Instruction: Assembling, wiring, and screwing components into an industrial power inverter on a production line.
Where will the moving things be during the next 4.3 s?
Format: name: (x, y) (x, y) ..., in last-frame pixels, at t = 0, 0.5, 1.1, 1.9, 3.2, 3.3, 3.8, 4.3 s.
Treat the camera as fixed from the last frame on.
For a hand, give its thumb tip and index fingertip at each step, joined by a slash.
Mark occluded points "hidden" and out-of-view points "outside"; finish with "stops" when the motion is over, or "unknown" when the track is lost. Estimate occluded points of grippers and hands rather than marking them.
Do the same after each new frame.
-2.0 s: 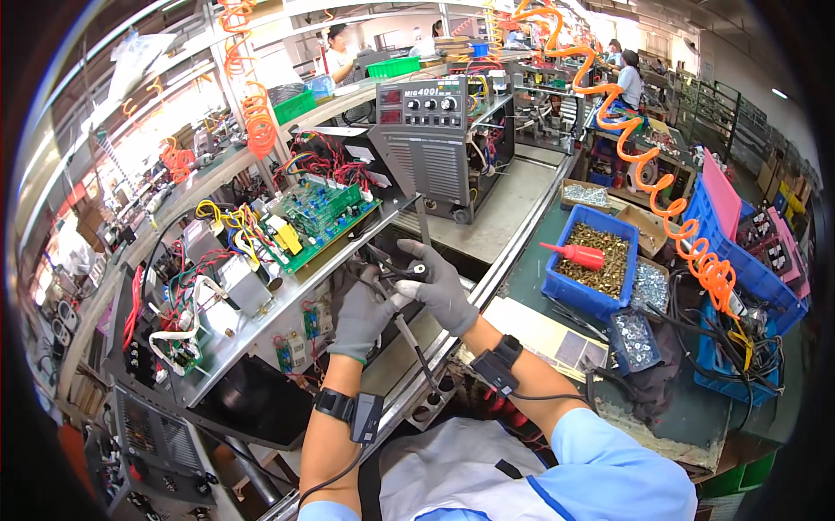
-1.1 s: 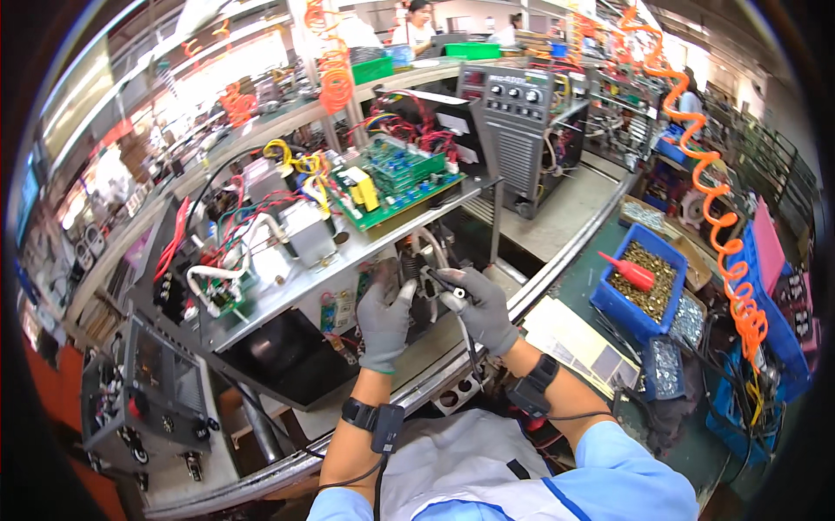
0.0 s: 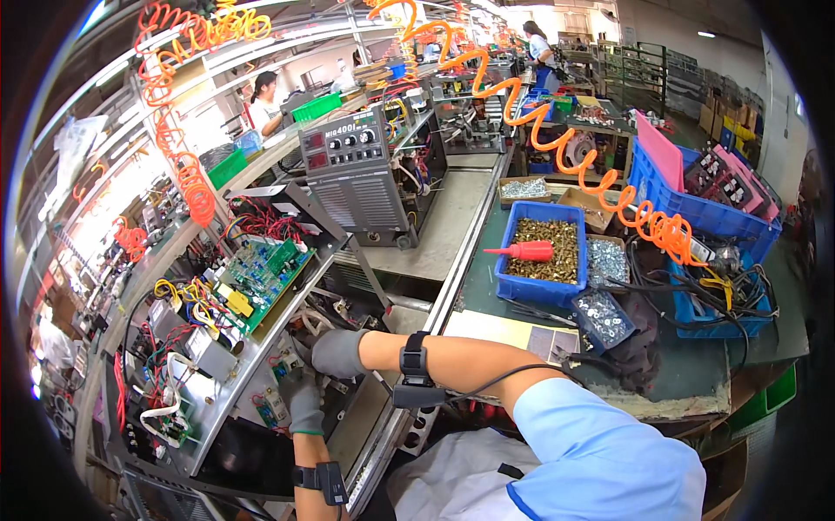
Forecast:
long white sleeved cable: (364, 384) (364, 384) (354, 374) (340, 376) (342, 376) (342, 374) (350, 390) (350, 390)
short white sleeved cable: (349, 376) (349, 376) hidden hidden (333, 387) (334, 386) (344, 382) (344, 382)
left hand: (304, 361)/(313, 373) (313, 427)/(320, 426) (409, 425)/(382, 409) (344, 399)/(354, 404) (302, 434)/(314, 424) (305, 430)/(316, 424) (312, 413)/(322, 417) (389, 427)/(383, 426)
right hand: (332, 368)/(330, 366) (422, 363)/(402, 354) (392, 403)/(376, 399) (374, 402)/(362, 397) (356, 416)/(350, 410) (357, 416)/(353, 410) (395, 432)/(384, 419) (647, 333)/(648, 334)

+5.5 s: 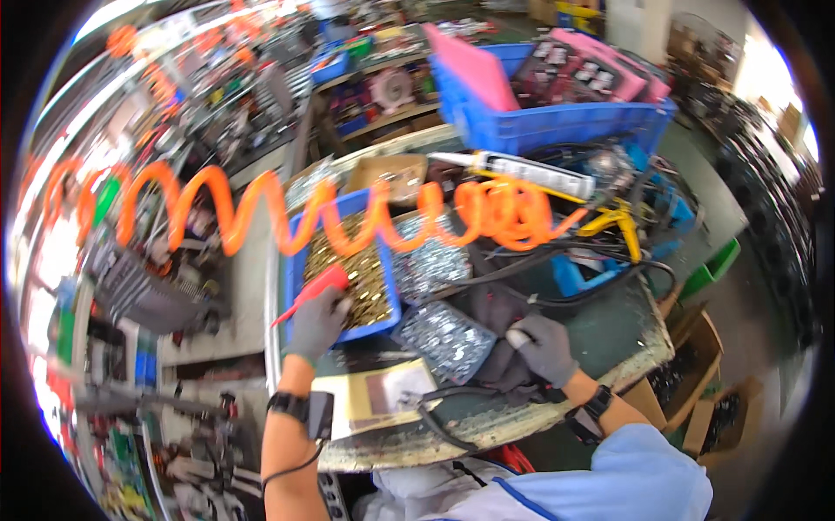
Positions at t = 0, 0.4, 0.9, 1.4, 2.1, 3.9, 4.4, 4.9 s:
left hand: (348, 301)/(340, 299) (361, 297)/(350, 297) (343, 291)/(335, 291) (278, 354)/(258, 357) (267, 320)/(260, 323) (300, 207)/(298, 209) (300, 209)/(301, 208) (367, 193)/(368, 178)
right hand: (511, 337)/(515, 332) (521, 324)/(526, 324) (522, 325)/(528, 326) (521, 332)/(528, 331) (528, 343)/(532, 338) (509, 350)/(517, 345) (504, 343)/(513, 340) (489, 348)/(498, 342)

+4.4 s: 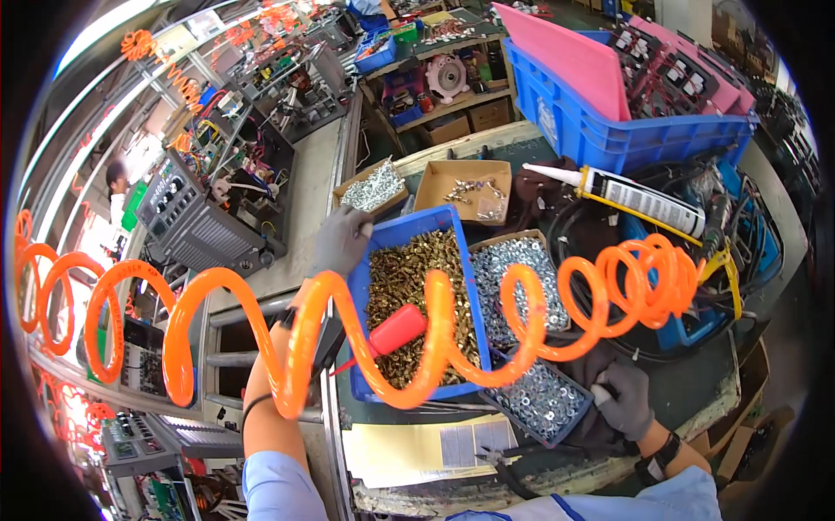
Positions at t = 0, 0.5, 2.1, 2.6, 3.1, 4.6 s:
pneumatic screwdriver: (715, 228) (715, 228) (715, 228) (715, 228) (710, 203) hidden
orange coiled air hose: (404, 345) (404, 345) (404, 345) (404, 345) (404, 345) (447, 153)
handful of screws: hidden (460, 197) (341, 370) (361, 413) (361, 300) (353, 465)
left hand: (368, 224)/(368, 222) (446, 204)/(446, 185) (329, 342)/(335, 329) (302, 398)/(346, 378) (365, 249)/(374, 256) (333, 456)/(344, 457)
right hand: (594, 390)/(604, 387) (579, 395)/(588, 388) (588, 376)/(592, 369) (726, 286)/(717, 281) (706, 203)/(706, 198) (564, 238)/(560, 205)

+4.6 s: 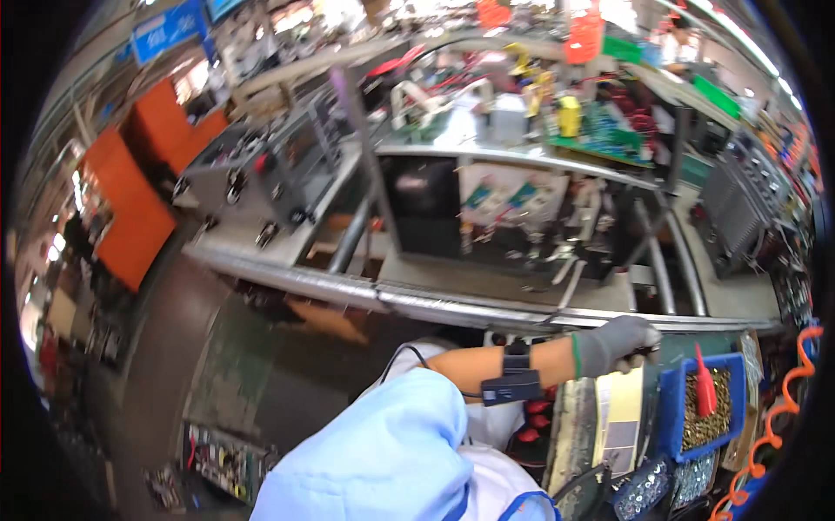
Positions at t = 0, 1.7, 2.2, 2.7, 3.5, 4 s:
pneumatic screwdriver: hidden (519, 357) (474, 378) (471, 377) (484, 384) (523, 388)
orange coiled air hose: (776, 417) (702, 308) (744, 382) (663, 301) (737, 322) (675, 245)
handful of screws: (642, 352) (437, 326) (450, 309) (455, 314) hidden hidden
left hand: (655, 338)/(651, 346) (449, 297)/(452, 311) (461, 278)/(464, 293) (465, 288)/(464, 302) (473, 286)/(487, 297) (498, 286)/(507, 283)
right hand: (697, 497)/(714, 493) (521, 413)/(507, 379) (454, 406)/(477, 365) (452, 406)/(478, 360) (477, 421)/(476, 374) (508, 438)/(521, 387)

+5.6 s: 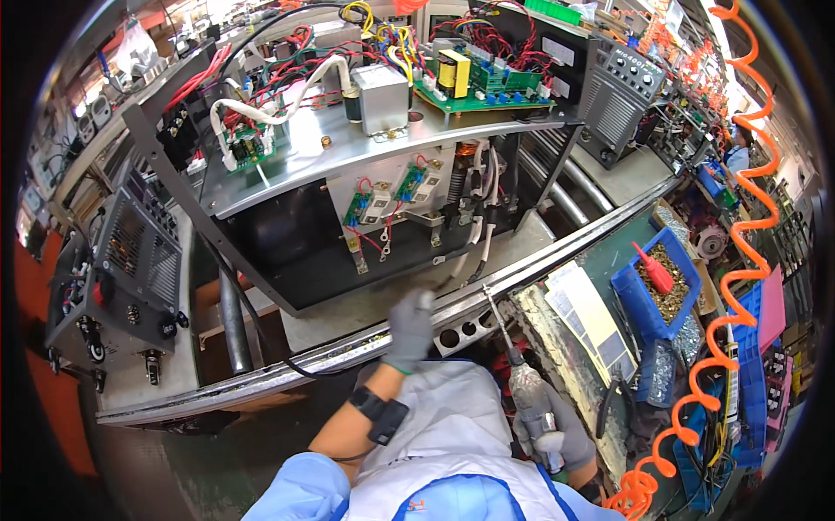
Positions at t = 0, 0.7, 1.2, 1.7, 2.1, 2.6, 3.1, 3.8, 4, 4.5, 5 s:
pneumatic screwdriver: (530, 395) (458, 372) (457, 376) (469, 383) (453, 369) (442, 355) (438, 356) (435, 355) (433, 349) (433, 342) (429, 339)
orange coiled air hose: (746, 274) (696, 240) (716, 239) (720, 281) (671, 264) (669, 269) (690, 279) (677, 289) (647, 280) (661, 290) (658, 293)
red wire with ring terminal: (386, 244) (386, 244) (386, 244) (384, 240) (384, 240) (385, 237) (385, 230) (387, 227) (390, 226) (388, 228) (383, 238)
left hand: (427, 297)/(422, 290) (373, 265)/(375, 273) (354, 248)/(363, 264) (373, 243)/(381, 250) (371, 252)/(378, 252) (374, 244)/(381, 248) (376, 241)/(385, 242) (376, 238)/(385, 238) (377, 241)/(385, 240) (375, 236)/(382, 239) (357, 259)/(364, 261)
right hand: (539, 446)/(520, 385) (471, 412)/(450, 354) (469, 421)/(449, 359) (480, 429)/(461, 365) (458, 412)/(447, 350) (443, 398)/(442, 341) (439, 401)/(441, 343) (431, 396)/(438, 340) (428, 391)/(432, 331) (427, 386)/(436, 324) (424, 384)/(441, 315)

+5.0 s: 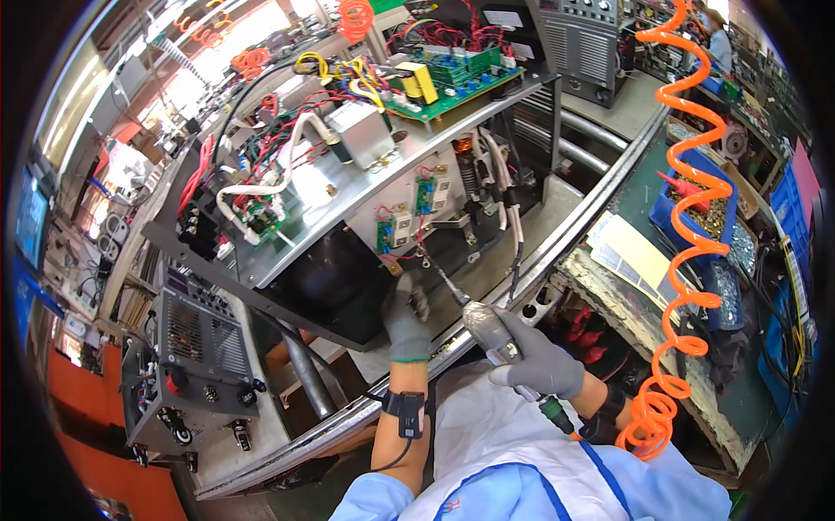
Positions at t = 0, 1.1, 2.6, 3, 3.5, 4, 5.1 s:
pneumatic screwdriver: (489, 332) (477, 335) (482, 320) (476, 322) (482, 319) (473, 315) (529, 363)
orange coiled air hose: (694, 215) (671, 204) (686, 164) (686, 153) (674, 148) (686, 167) (728, 205)
short white sleeved cable: hidden (500, 219) (478, 229) (471, 228) (475, 226) (476, 226) (467, 228)
left hand: (404, 278)/(411, 278) (525, 300)/(513, 283) (437, 247)/(437, 241) (429, 241)/(430, 236) (435, 240)/(431, 235) (422, 242)/(429, 238) (436, 279)/(448, 282)
right hand: (496, 376)/(495, 305) (483, 383)/(475, 311) (495, 348)/(473, 317) (476, 366)/(482, 300) (484, 366)/(490, 296) (475, 358)/(477, 290) (535, 403)/(521, 347)

